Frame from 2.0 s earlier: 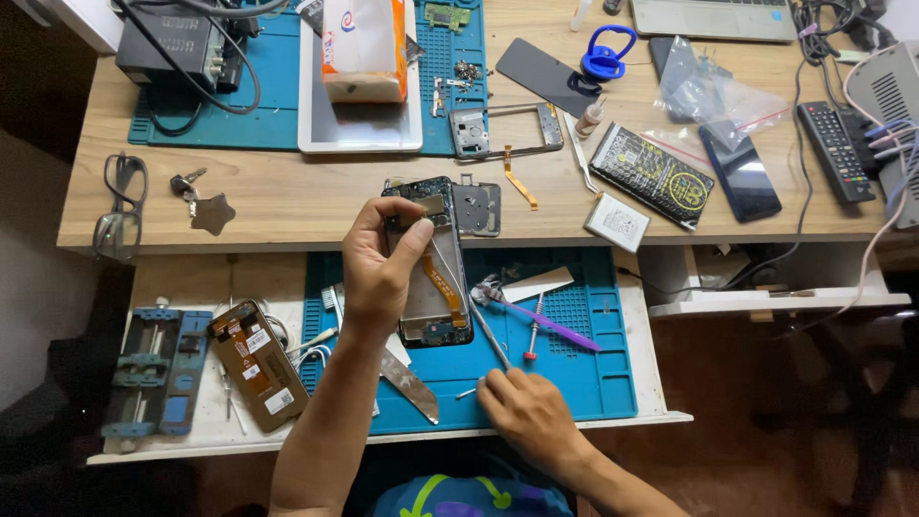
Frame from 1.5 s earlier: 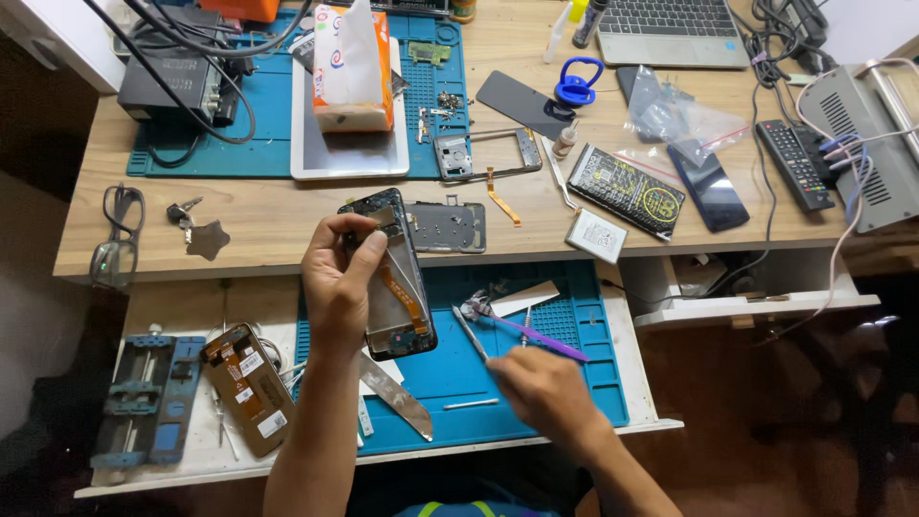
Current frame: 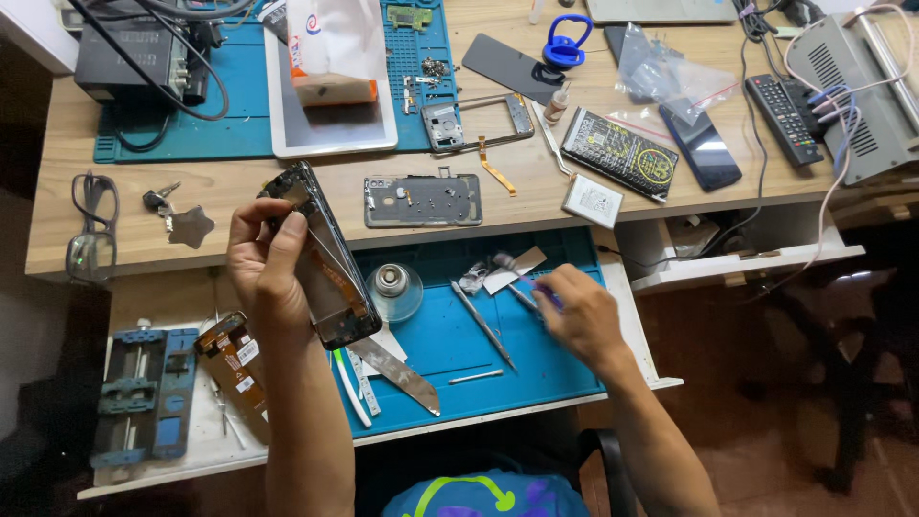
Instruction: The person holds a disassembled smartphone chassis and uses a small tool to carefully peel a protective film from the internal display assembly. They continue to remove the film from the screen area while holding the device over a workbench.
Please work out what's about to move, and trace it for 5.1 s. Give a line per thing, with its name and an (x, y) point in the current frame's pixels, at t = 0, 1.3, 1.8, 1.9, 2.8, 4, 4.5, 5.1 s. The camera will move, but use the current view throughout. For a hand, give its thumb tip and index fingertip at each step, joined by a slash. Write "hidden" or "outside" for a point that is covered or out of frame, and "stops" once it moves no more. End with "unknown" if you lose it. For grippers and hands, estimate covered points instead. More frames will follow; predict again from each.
black smartphone chassis with orange flex cable: (322, 256) (333, 258) (320, 257) (316, 257) (293, 258) (310, 261) (307, 258) (325, 261)
purple plastic pry tool: (546, 293) hidden (561, 326) stops
crumpled gray-white wad: (474, 279) (497, 323) stops
left hand: (301, 215)/(287, 209) (317, 218)/(304, 207) (301, 218)/(287, 208) (293, 218)/(280, 210) (267, 224)/(255, 215) (290, 222)/(278, 213) (285, 221)/(272, 211) (299, 226)/(289, 215)
right hand: (535, 293)/(536, 289) (502, 316)/(493, 304) (490, 383)/(495, 376) (488, 379)/(498, 383) (392, 402)/(389, 368) (655, 172)/(649, 166) (599, 209)/(604, 210) (547, 284)/(546, 252)

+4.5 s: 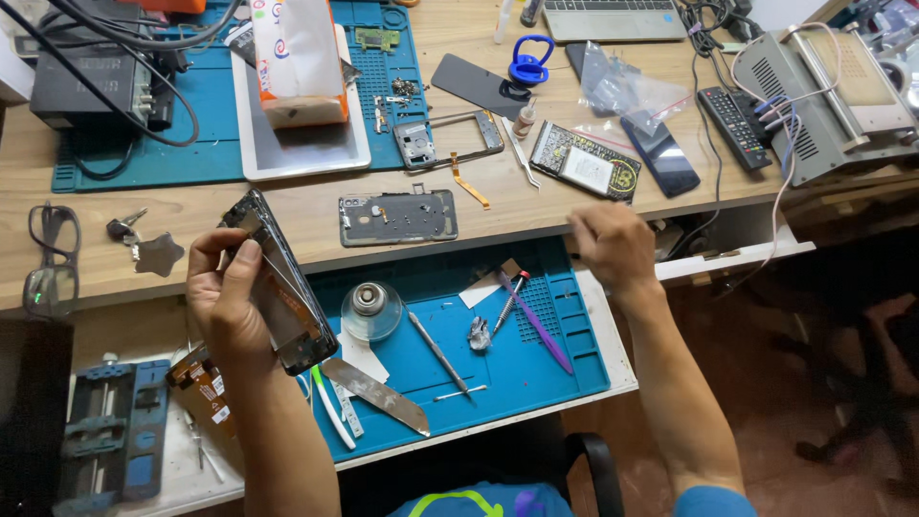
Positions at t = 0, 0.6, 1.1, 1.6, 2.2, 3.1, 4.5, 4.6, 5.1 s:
black smartphone chassis with orange flex cable: (281, 281) (300, 284) (297, 282) (312, 285) (338, 286) (378, 247) (387, 256) (387, 256) (395, 258)
red-capped precision screwdriver: (510, 303) (510, 303) (500, 343) stops
small flat razor blade: (510, 269) hidden hidden hidden hidden (445, 261) (444, 282) stops
left hand: (258, 245)/(244, 237) (272, 250)/(261, 239) (280, 245)/(266, 236) (291, 245)/(277, 234) (326, 247)/(315, 236) (349, 218)/(338, 210) (367, 227)/(360, 224) (370, 228)/(363, 225) (381, 227)/(374, 226)
right hand: (568, 219)/(573, 220) (523, 294)/(520, 263) (518, 328)/(500, 312) (510, 269)/(502, 270) (505, 282)/(517, 270) (457, 276)/(453, 261) (450, 282)/(440, 278) (452, 281)/(442, 279) (451, 280)/(448, 287)

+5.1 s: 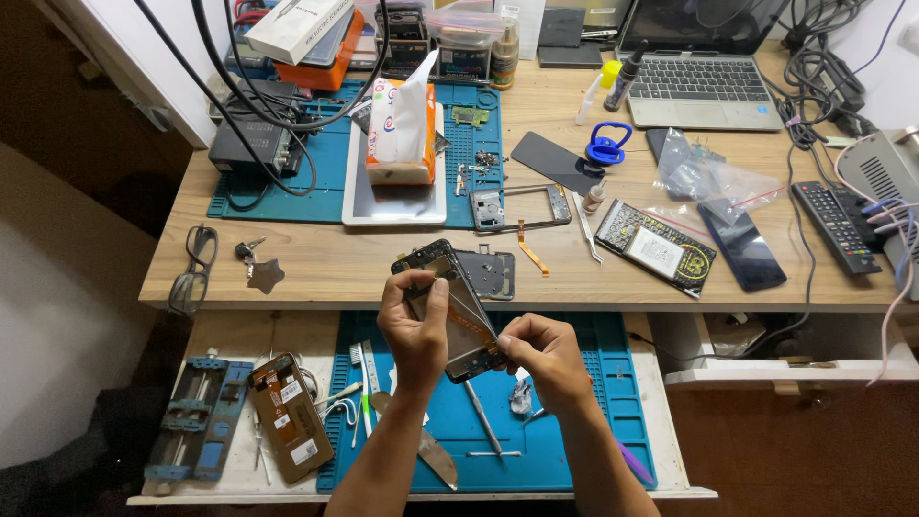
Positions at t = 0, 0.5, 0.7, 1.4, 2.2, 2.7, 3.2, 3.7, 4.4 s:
small flat razor blade: (495, 343) (507, 337) (512, 331) (501, 337) stops
right hand: (500, 338)/(496, 344) (520, 329)/(504, 323) (526, 334)/(519, 309) (508, 338)/(508, 324) (511, 340)/(510, 328) (506, 342)/(507, 336) stops

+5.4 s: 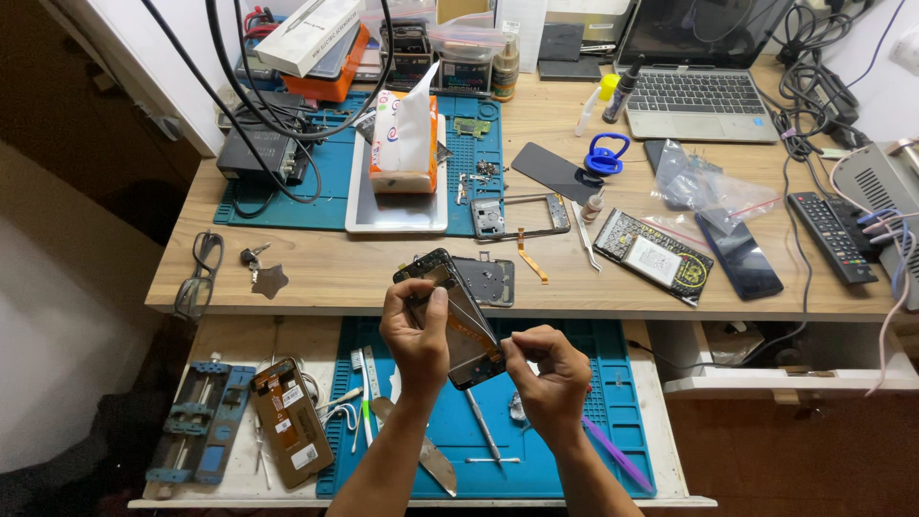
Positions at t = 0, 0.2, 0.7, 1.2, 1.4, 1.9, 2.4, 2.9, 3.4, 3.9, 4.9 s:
black smartphone chassis with orange flex cable: (452, 317) (454, 317) (457, 321) (461, 326) (463, 326) (467, 328) (470, 331) (472, 333) (475, 333) (474, 333) (484, 340)
small flat razor blade: (501, 342) (501, 342) (502, 339) (502, 336) (502, 335) (503, 332) (503, 329) (505, 327) (507, 326) stops
left hand: (441, 295)/(432, 288) (443, 296)/(434, 291) (451, 302)/(442, 295) (460, 306)/(451, 300) (461, 307)/(451, 300) (468, 312)/(457, 303) (471, 313)/(460, 304) (475, 315)/(464, 306) (476, 315)/(467, 306) (474, 314)/(463, 304) (488, 322)/(479, 314)
right hand: (505, 348)/(511, 340) (505, 347)/(510, 341) (505, 342)/(510, 339) (502, 342)/(510, 342) (502, 341)/(510, 342) (503, 339)/(507, 345) (502, 337)/(509, 340) (501, 335)/(509, 336) (504, 333)/(511, 335) (505, 336)/(516, 329) (505, 327)/(513, 326)

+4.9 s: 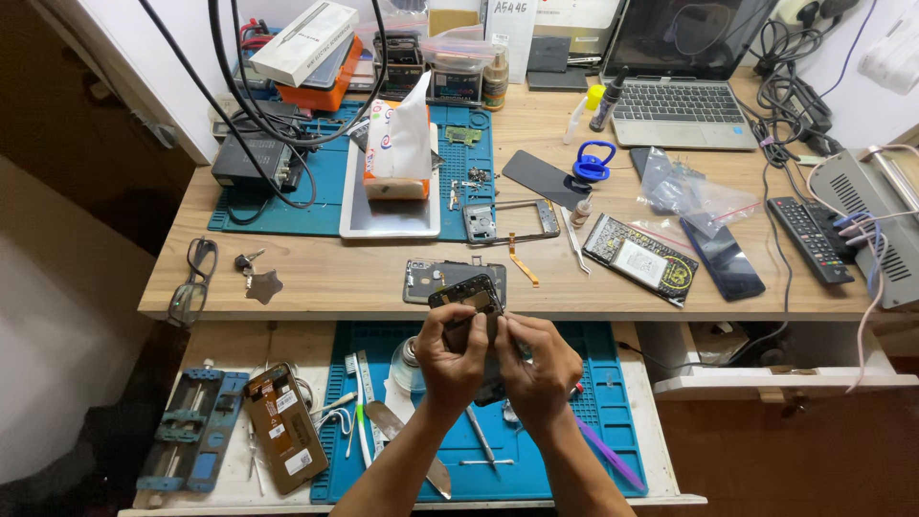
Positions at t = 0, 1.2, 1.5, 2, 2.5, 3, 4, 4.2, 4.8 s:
right hand: (497, 325)/(505, 323) (513, 313)/(522, 311) (519, 312)/(525, 309) (524, 315)/(527, 306) (519, 315)/(523, 309) (516, 321)/(524, 322) (506, 322)/(509, 322) (514, 321)/(517, 323) (504, 326)/(504, 328)

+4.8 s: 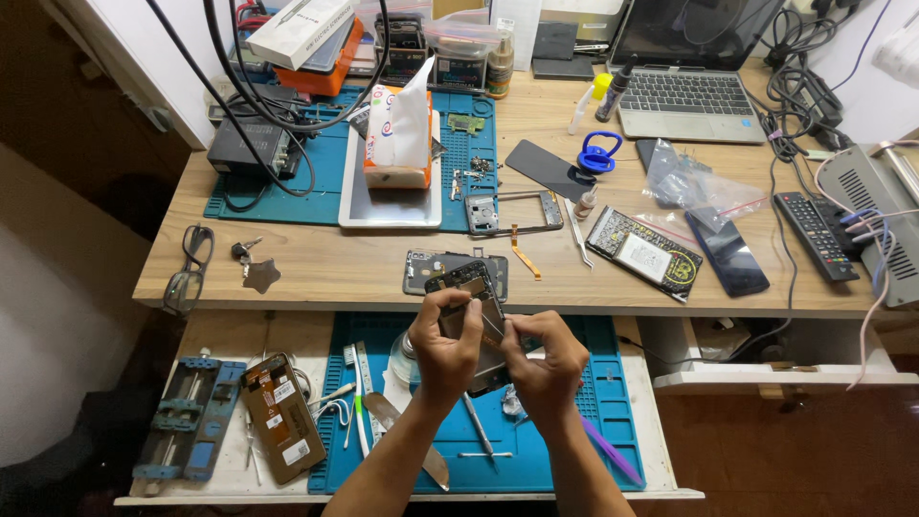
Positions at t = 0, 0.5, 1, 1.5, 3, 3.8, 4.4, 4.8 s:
black smartphone chassis with orange flex cable: (472, 327) (468, 324) (466, 325) (460, 322) (451, 317) stops
small flat razor blade: (505, 319) (504, 323) (500, 327) (502, 332) (501, 341) stops
left hand: (478, 302)/(472, 299) (466, 298)/(461, 293) (470, 306)/(459, 297) (459, 300)/(451, 291) (439, 291)/(431, 282) stops
right hand: (507, 320)/(508, 322) (505, 324)/(510, 324) (501, 333)/(504, 331) (503, 336)/(507, 333) (506, 348)/(510, 343) stops

